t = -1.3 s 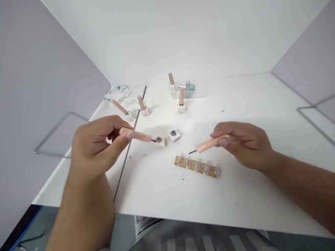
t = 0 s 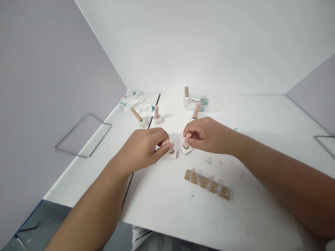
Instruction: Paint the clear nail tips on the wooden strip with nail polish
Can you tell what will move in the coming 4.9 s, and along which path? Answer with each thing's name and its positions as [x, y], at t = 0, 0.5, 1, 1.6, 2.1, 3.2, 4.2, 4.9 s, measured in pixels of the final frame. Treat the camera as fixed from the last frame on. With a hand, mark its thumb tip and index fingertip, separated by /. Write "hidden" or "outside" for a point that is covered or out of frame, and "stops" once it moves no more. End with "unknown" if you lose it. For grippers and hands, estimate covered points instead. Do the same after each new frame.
peach nail polish brush cap: [169, 146] [171, 147] [169, 145] [163, 141] [196, 177] [200, 177] [199, 181] [202, 180]
peach nail polish brush cap: [187, 140] [186, 140] [187, 140] [193, 131] [233, 161] [222, 167] stops
left hand: [170, 143]/[163, 146] [174, 143]/[166, 146] [171, 141]/[165, 146] [161, 133]/[156, 141] [188, 170]/[189, 167] [193, 175]/[198, 172] [195, 180]/[197, 177] [197, 181]/[200, 177]
right hand: [189, 138]/[191, 143] [183, 137]/[189, 142] [183, 137]/[188, 140] [193, 123]/[197, 129] [238, 149]/[230, 152] [221, 158]/[222, 163] stops

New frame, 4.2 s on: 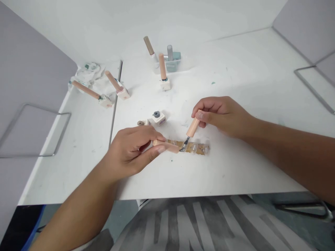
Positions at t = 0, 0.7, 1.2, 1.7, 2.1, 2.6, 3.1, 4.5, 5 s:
peach nail polish brush cap: [167, 146] [171, 145] [170, 146] [170, 154] [165, 154] [169, 151] [169, 143] [98, 121] [109, 118]
peach nail polish brush cap: [194, 125] [193, 128] [193, 129] [196, 126] [196, 126] [195, 128] [194, 130] [160, 93] [147, 105]
left hand: [164, 147]/[165, 143] [165, 148]/[167, 142] [166, 151]/[169, 145] [166, 157]/[171, 151] [163, 156]/[167, 153] [167, 151]/[169, 150] [165, 145]/[167, 141] [89, 113]/[90, 128] [100, 111]/[106, 122]
right hand: [193, 116]/[195, 121] [193, 117]/[194, 123] [192, 118]/[194, 124] [194, 116]/[197, 122] [195, 117]/[197, 122] [195, 118]/[196, 124] [194, 122]/[195, 127] [162, 80]/[162, 88] [145, 98]/[147, 103]

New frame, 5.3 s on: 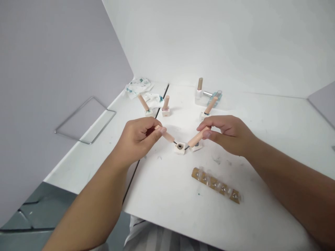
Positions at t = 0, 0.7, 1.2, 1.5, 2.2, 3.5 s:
peach nail polish brush cap: [165, 135] [170, 140] [172, 142] [175, 143] [180, 148] hidden
peach nail polish brush cap: [198, 137] [209, 127] [212, 124] [214, 122] [223, 119] [217, 134]
left hand: [163, 127]/[160, 137] [169, 134]/[165, 142] [171, 136]/[167, 143] [174, 139]/[171, 144] [174, 150]/[178, 147] unknown
right hand: [201, 132]/[197, 133] [212, 120]/[210, 122] [216, 117]/[213, 119] [217, 115]/[215, 118] [226, 114]/[224, 117] [223, 128]/[218, 131]

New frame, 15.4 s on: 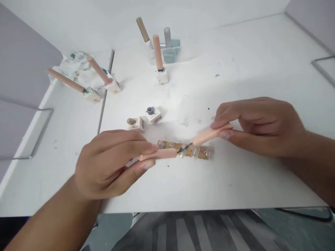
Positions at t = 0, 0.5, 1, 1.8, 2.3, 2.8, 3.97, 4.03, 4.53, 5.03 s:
peach nail polish brush cap: hidden hidden hidden [156, 165] [153, 163] [160, 160] [156, 160] [158, 160] [156, 160] [68, 130]
peach nail polish brush cap: [211, 134] [211, 136] [211, 134] [211, 140] [211, 138] [208, 136] [216, 139] [212, 143] [212, 135] [220, 128]
right hand: [219, 133]/[214, 135] [220, 134]/[217, 136] [219, 131]/[216, 134] [223, 138]/[219, 138] [221, 134]/[216, 135] [218, 131]/[215, 133] [225, 136]/[222, 137] [223, 136]/[219, 138] [220, 131]/[217, 133] [232, 122]/[227, 122]

